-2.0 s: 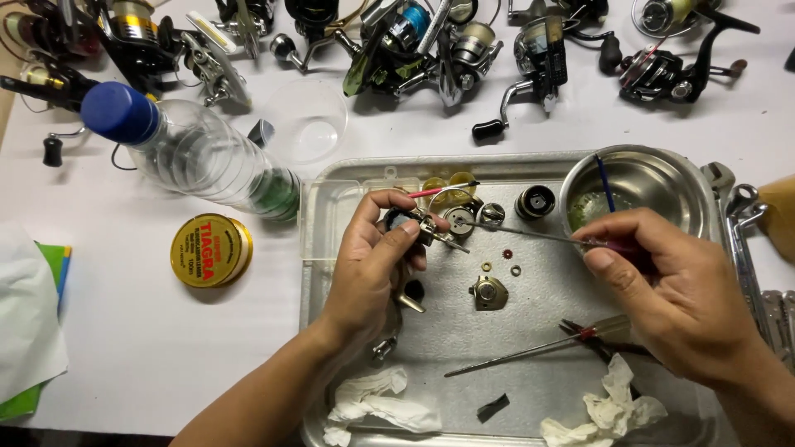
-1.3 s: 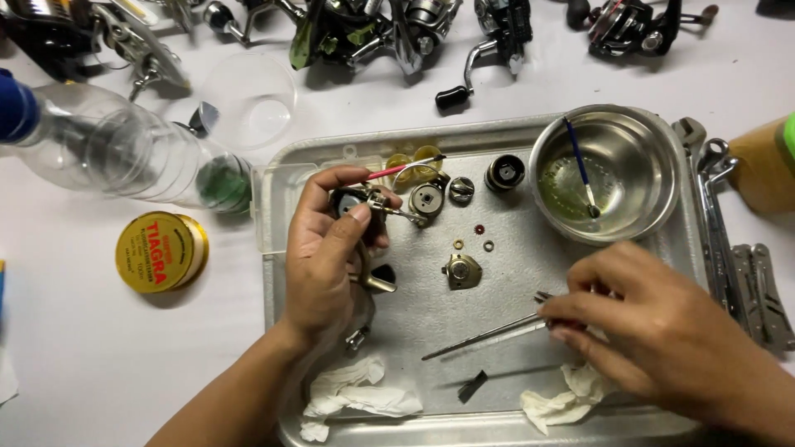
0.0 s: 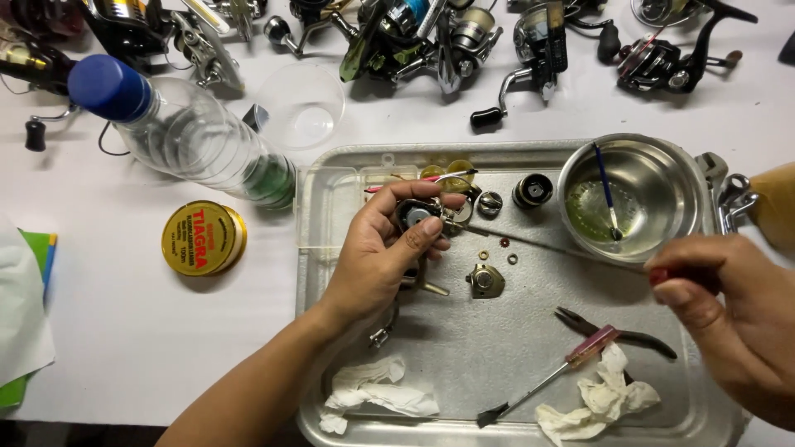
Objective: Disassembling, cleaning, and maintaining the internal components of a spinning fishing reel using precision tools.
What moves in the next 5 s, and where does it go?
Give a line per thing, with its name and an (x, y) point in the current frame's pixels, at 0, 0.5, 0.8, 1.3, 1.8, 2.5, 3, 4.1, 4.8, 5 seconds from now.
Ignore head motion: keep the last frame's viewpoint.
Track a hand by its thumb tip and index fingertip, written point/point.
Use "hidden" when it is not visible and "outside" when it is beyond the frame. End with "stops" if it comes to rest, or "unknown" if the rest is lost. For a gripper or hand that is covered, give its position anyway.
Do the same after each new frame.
partly disassembled spinning reel body: (429, 219) (331, 151) (375, 193) (385, 214) (389, 216) (381, 215) (357, 202) (362, 219) stops
short screwdriver with pink handle: (562, 369) (562, 369) (562, 369) (562, 369) (562, 369) (562, 369) (562, 369) (561, 379) (530, 265) (529, 255)
long screwdriver with clear and red handle: (590, 257) (569, 163) (561, 206) (548, 254) (545, 260) (538, 249) (541, 278) (550, 331) stops
left hand: (436, 222)/(438, 193) (332, 153)/(327, 122) (375, 189)/(379, 163) (382, 210)/(391, 192) (388, 214)/(390, 193) (389, 216)/(386, 193) (353, 199)/(350, 173) (348, 211)/(359, 195) (351, 209)/(356, 193) (356, 215)/(362, 195)
right hand: (674, 290)/(657, 263) (638, 205)/(621, 195) (618, 232)/(603, 222) (611, 268)/(598, 260) (601, 274)/(590, 263) (579, 266)/(586, 246) (587, 292)/(576, 279) (592, 382)/(572, 356) (572, 281)/(549, 266) (568, 262)/(545, 253)

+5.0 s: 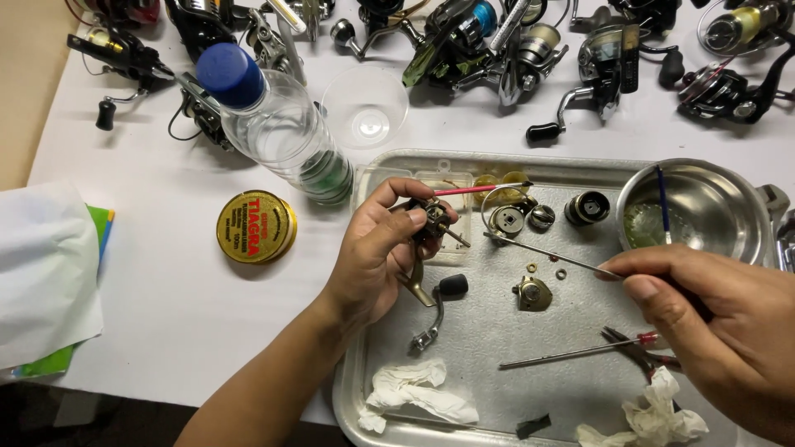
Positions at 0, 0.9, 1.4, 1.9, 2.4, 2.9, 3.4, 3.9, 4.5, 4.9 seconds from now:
partly disassembled spinning reel body: (427, 221) (434, 230) (436, 231) (439, 226) (440, 227) (441, 231) (447, 231) (452, 239) stops
short screwdriver with pink handle: (596, 269) (589, 286) (590, 285) (569, 401) (585, 398) (578, 392) stops
long screwdriver with clear and red handle: (599, 349) (599, 349) (599, 349) (599, 349) (599, 349) (604, 345) (606, 324) (589, 305) (592, 303) (599, 297)
left hand: (423, 215)/(427, 197) (426, 221)/(433, 206) (428, 226)/(434, 207) (433, 224)/(437, 205) (435, 224)/(431, 203) (440, 226)/(434, 207) (451, 231)/(453, 205) (455, 239)/(461, 216) (459, 242)/(464, 223) (458, 241)/(460, 223)
right hand: (638, 280)/(609, 269) (631, 291)/(598, 287) (632, 291)/(599, 287) (595, 410)/(589, 394) (612, 393)/(621, 381) (643, 353)/(651, 343) (678, 343)/(643, 333) (647, 325)/(616, 317) (645, 341)/(619, 310) (663, 324)/(638, 306)

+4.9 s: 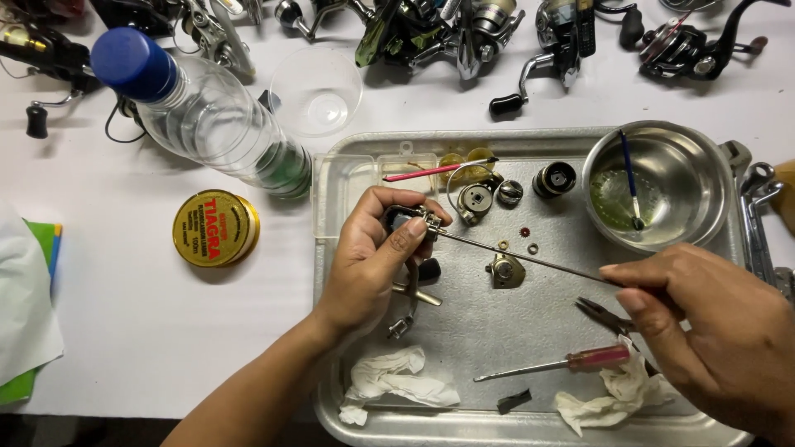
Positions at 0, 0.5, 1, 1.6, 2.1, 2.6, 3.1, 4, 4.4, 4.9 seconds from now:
partly disassembled spinning reel body: (415, 225) (403, 219) (353, 190) (337, 185) (340, 186) (340, 185) (345, 186) (335, 187) (344, 192) (331, 191)
long screwdriver with clear and red handle: (569, 269) (560, 249) (515, 202) (493, 183) (497, 187) (496, 181) (498, 184) (485, 155) (492, 139) (496, 138)
left hand: (421, 224)/(424, 206) (412, 218)/(408, 198) (360, 186)/(355, 169) (343, 175)/(340, 161) (346, 176)/(343, 161) (346, 177)/(342, 164) (351, 181)/(345, 165) (340, 182)/(332, 167) (349, 186)/(342, 172) (346, 181)/(328, 163)
right hand: (631, 292)/(607, 276) (614, 273)/(626, 266) (561, 223)/(590, 213) (541, 188)/(556, 170) (546, 188)/(552, 174) (539, 203)/(557, 180) (541, 189)/(554, 172) (491, 162)/(495, 148) (389, 176)/(388, 157) (369, 179)/(370, 172)

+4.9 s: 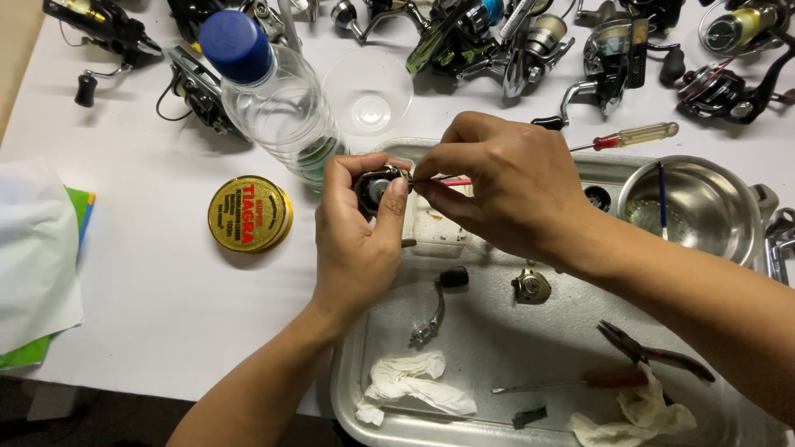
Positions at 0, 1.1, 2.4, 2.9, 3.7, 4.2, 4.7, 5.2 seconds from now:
partly disassembled spinning reel body: (383, 190) (401, 195) (405, 196) (419, 202) (428, 215) (433, 224) stops
long screwdriver with clear and red handle: (547, 155) (526, 171) (732, 278) (689, 283) (579, 279) stops
left hand: (400, 182)/(383, 162) (422, 186)/(403, 175) (425, 197)/(408, 175) (426, 200)/(416, 179) (425, 201)/(422, 195) (434, 205)/(426, 201) (438, 212)/(430, 203) (440, 213)/(432, 203)
right hand: (418, 182)/(419, 176) (441, 178)/(448, 180) (749, 254)/(685, 277) (617, 292)/(603, 286) (641, 324)/(618, 283) (632, 303)/(607, 278) (631, 306)/(605, 289) (625, 303)/(604, 282)

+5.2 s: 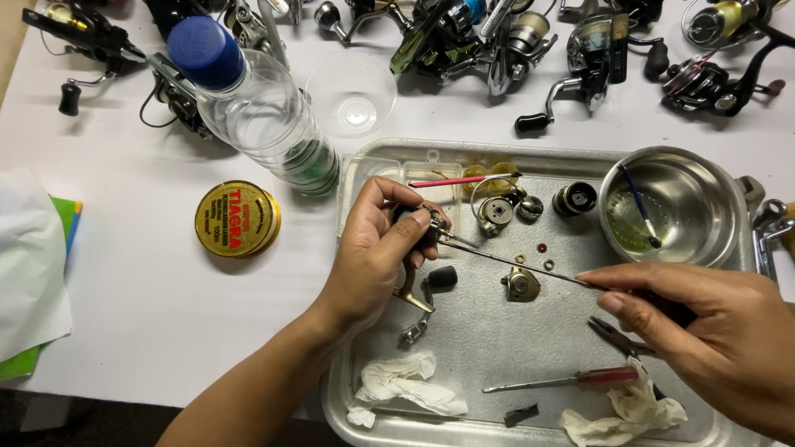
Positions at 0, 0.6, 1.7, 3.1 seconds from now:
partly disassembled spinning reel body: (422, 226) (414, 229) (384, 208) (354, 197)
long screwdriver with clear and red handle: (565, 278) (560, 280) (543, 241) (505, 196)
left hand: (424, 214)/(415, 205) (420, 219)/(412, 213) (389, 198)/(372, 191) (367, 183)/(350, 177)
right hand: (609, 300)/(589, 279) (596, 321)/(578, 285) (590, 252)/(581, 223) (523, 202)/(519, 191)

